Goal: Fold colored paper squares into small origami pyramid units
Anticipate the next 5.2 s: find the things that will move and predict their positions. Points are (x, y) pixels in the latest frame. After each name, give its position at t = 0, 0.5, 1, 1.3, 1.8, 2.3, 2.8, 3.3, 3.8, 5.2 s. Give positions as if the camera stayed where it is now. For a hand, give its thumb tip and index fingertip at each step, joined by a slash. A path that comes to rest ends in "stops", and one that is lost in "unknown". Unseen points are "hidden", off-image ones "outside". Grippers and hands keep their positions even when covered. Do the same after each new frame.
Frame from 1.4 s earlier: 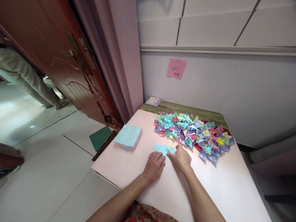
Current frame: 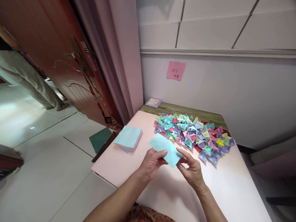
light blue origami paper: (166, 150) (168, 146) (170, 149) (171, 150) (173, 154) (174, 157) (174, 160) (168, 149) (170, 158) (176, 162)
left hand: (168, 151)/(169, 150) (171, 149)/(172, 150) (176, 156)/(174, 155) (167, 145)/(169, 148) (171, 147)/(170, 154) (175, 157)/(173, 160) (172, 159)/(169, 163) (167, 150)/(171, 152) (169, 153)/(170, 156) (165, 161)/(175, 154)
right hand: (177, 162)/(177, 150) (178, 155)/(178, 156) (176, 153)/(175, 154) (176, 155)/(175, 158) (175, 155)/(175, 158) (173, 155)/(172, 153) (171, 146)/(172, 148) (176, 146)/(172, 148) (171, 148)/(170, 152) (169, 157)/(170, 156)

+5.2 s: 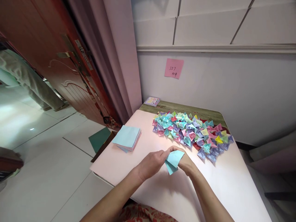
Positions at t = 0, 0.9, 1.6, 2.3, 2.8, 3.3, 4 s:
light blue origami paper: (174, 161) (163, 151) (165, 149) (162, 145) (164, 144) (166, 144) (167, 146)
left hand: (163, 160)/(173, 153) (163, 147)/(163, 151) (165, 150)/(165, 151) (162, 145)/(163, 146) (167, 145)/(167, 145) (164, 144)/(168, 145) (163, 143)/(169, 148)
right hand: (167, 157)/(168, 155) (167, 150)/(167, 155) (170, 148)/(168, 154) (171, 148)/(172, 140) (170, 153)/(167, 148) (169, 152)/(169, 144) (166, 156)/(164, 148)

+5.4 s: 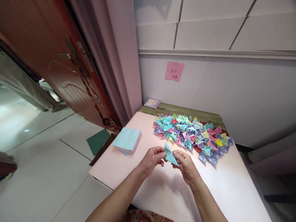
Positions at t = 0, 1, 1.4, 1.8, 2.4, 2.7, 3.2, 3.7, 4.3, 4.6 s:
light blue origami paper: (170, 155) (169, 161) (171, 156) (176, 158) (171, 153) (169, 148) (175, 150) (173, 149) (171, 157) (169, 154)
left hand: (168, 153)/(168, 154) (169, 157)/(169, 156) (170, 153)/(170, 152) (174, 154)/(176, 153) (167, 147)/(168, 148) (165, 144)/(165, 147) (170, 150)/(171, 154) (172, 153)/(171, 156) (174, 158)/(171, 159) (172, 155)/(169, 157)
right hand: (173, 151)/(171, 157) (171, 157)/(169, 161) (170, 157)/(170, 156) (172, 159)/(173, 156) (173, 152)/(168, 152) (170, 158)/(173, 148) (171, 156)/(171, 158) (174, 150)/(175, 147) (173, 151)/(172, 154) (175, 151)/(173, 156)

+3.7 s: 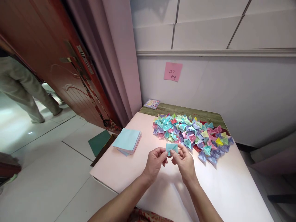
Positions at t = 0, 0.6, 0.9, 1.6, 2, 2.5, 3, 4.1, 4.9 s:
light blue origami paper: (172, 149) (169, 156) (167, 154) (164, 157) (168, 154) (168, 153) (169, 153) (168, 153) (168, 155)
left hand: (170, 153)/(169, 156) (172, 157)/(169, 159) (170, 154)/(167, 156) (166, 148)/(162, 150) (168, 157)/(168, 153) (168, 151)/(167, 154) (167, 150)/(168, 148) (167, 152)/(165, 148) (166, 151)/(168, 155)
right hand: (172, 150)/(174, 147) (172, 151)/(171, 154) (173, 151)/(172, 155) (169, 159)/(168, 157) (173, 155)/(173, 154) (172, 153)/(173, 156) (173, 152)/(174, 154) (169, 154)/(172, 146) (172, 159)/(170, 158)

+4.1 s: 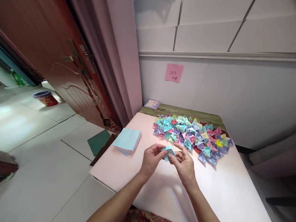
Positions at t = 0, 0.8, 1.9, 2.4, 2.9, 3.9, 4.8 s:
light blue origami paper: (169, 153) (170, 155) (169, 160) (169, 163) (171, 162) (163, 182) (163, 184)
left hand: (168, 152)/(166, 148) (168, 151)/(169, 156) (170, 157)/(166, 160) (169, 158)/(166, 160) (174, 167)/(169, 164) (161, 189)/(161, 180) (160, 185)/(163, 175)
right hand: (170, 154)/(172, 146) (173, 159)/(171, 158) (171, 154)/(170, 155) (168, 154)/(170, 158) (173, 154)/(174, 158) (166, 189)/(167, 180) (166, 185)/(169, 175)

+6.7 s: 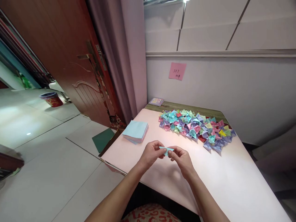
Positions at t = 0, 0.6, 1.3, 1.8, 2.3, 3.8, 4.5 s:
light blue origami paper: (167, 150) (169, 146) (172, 146) (173, 145) stops
left hand: (169, 149)/(165, 149) (170, 140)/(170, 144) (175, 143)/(173, 143) (177, 144)/(174, 146) (173, 140)/(174, 145) (169, 139)/(170, 144) (174, 145)/(173, 141)
right hand: (169, 151)/(167, 149) (172, 144)/(173, 147) (177, 143)/(175, 143) (177, 143)/(176, 143) (177, 144)/(177, 139) (175, 148)/(175, 143) (179, 144)/(177, 144)

